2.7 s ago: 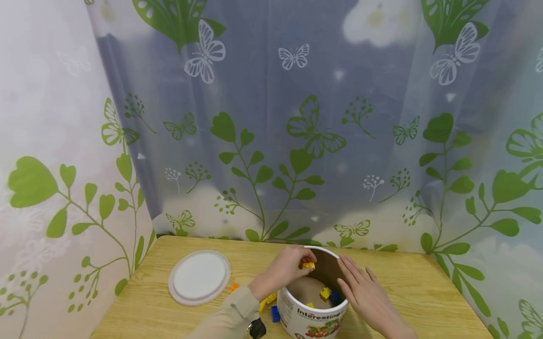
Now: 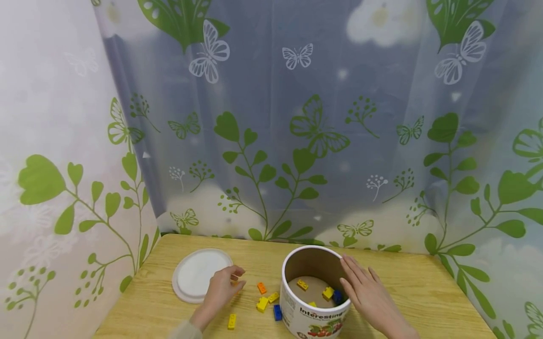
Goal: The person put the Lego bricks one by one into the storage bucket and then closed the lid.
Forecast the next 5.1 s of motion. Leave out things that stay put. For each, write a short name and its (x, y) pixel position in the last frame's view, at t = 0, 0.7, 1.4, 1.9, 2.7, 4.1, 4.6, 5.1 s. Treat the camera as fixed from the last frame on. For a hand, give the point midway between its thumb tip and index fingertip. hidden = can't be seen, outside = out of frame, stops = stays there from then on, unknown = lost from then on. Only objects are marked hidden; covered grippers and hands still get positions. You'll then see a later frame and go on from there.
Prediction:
orange Lego brick: hidden (238, 288) (244, 278) (256, 264) (285, 253) (318, 266) (316, 298) (316, 298)
left hand: (247, 272) (244, 282) (250, 274) (262, 260) (289, 249) (321, 262) (321, 258) (315, 247)

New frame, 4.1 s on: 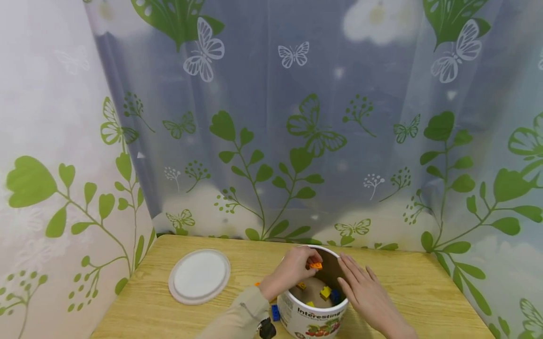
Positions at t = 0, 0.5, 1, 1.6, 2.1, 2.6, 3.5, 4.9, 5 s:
orange Lego brick: (316, 266) (313, 299) stops
flat yellow Lego brick: (229, 322) (229, 322) (229, 322) (229, 322) (229, 322) (229, 322) (229, 326) (231, 298) (233, 293)
left hand: (318, 261) (318, 258) (313, 247) (283, 243) (262, 256) (243, 275) (235, 307) (237, 293) (239, 288)

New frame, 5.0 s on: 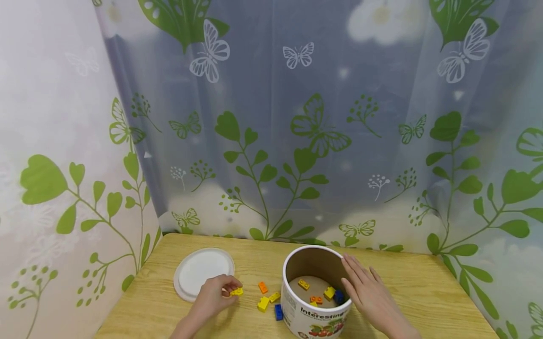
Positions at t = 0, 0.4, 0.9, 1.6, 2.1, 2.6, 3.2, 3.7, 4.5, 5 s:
flat yellow Lego brick: (237, 292) (247, 274) (263, 260) (294, 253) (309, 256) (315, 264) (314, 283) stops
left hand: (243, 287) (252, 269) (267, 257) (297, 251) (311, 254) (317, 261) (322, 257) (318, 246) (290, 241) (276, 252)

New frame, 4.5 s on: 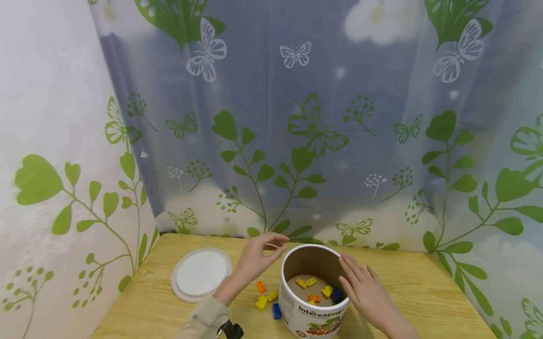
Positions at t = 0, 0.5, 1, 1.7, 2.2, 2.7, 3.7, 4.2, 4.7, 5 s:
blue Lego brick: hidden hidden hidden outside outside (249, 338) (256, 282) (264, 266) (282, 256) (298, 256)
left hand: (287, 241) (274, 252) (264, 273) (262, 310) (259, 332) (257, 334) (263, 278) (271, 262) (287, 254) (302, 254)

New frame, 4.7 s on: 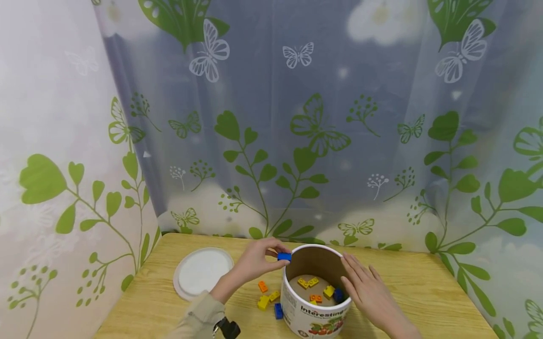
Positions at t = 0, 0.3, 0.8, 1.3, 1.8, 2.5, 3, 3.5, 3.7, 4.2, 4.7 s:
blue Lego brick: (284, 256) (300, 256) (315, 264) (316, 266) (315, 288) stops
tall yellow Lego brick: (263, 302) (263, 302) (263, 302) (263, 302) (263, 302) (263, 302) (263, 302) (263, 302) (264, 302) (261, 295) (260, 277)
left hand: (290, 254) (304, 254) (319, 261) (320, 261) (312, 247) (281, 243) (271, 271) (268, 296) (267, 299) (266, 291) (265, 273)

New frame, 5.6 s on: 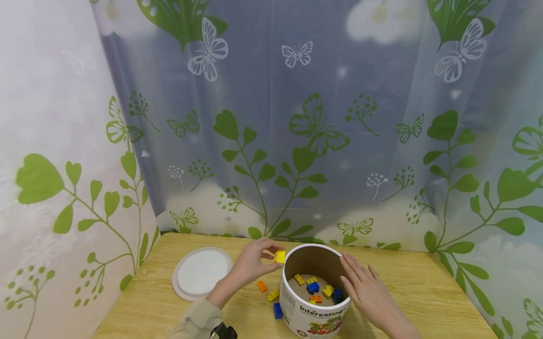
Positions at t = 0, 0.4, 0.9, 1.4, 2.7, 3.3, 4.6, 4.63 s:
tall yellow Lego brick: (280, 256) (298, 254) (309, 262) (305, 294) stops
orange Lego brick: (261, 286) (261, 286) (261, 286) (261, 286) (261, 286) (261, 284) (261, 258) (262, 257)
left hand: (283, 254) (301, 251) (311, 260) (311, 260) (273, 255) (268, 279) (267, 254) (268, 253)

